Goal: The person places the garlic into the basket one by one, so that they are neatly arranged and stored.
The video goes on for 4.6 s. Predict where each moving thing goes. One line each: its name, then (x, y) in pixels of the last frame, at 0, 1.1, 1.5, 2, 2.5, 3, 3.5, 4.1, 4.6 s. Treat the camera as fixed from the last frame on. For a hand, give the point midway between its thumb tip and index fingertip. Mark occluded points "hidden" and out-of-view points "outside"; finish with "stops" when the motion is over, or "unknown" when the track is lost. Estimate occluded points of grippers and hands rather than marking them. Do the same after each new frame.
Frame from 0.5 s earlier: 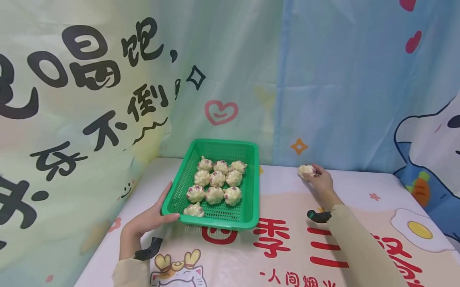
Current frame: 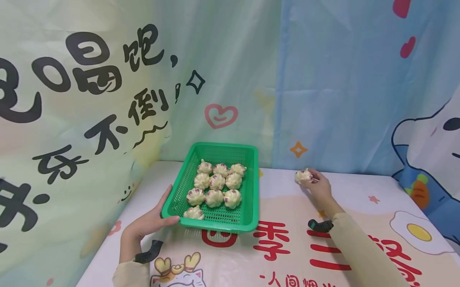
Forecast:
white garlic bulb with purple marks: (303, 177) (291, 183) (288, 182) (280, 176) (263, 175) (243, 183) (230, 194) (222, 206) (219, 210)
right hand: (309, 174) (297, 180) (294, 179) (286, 174) (270, 173) (249, 180) (236, 191) (228, 202) (225, 206)

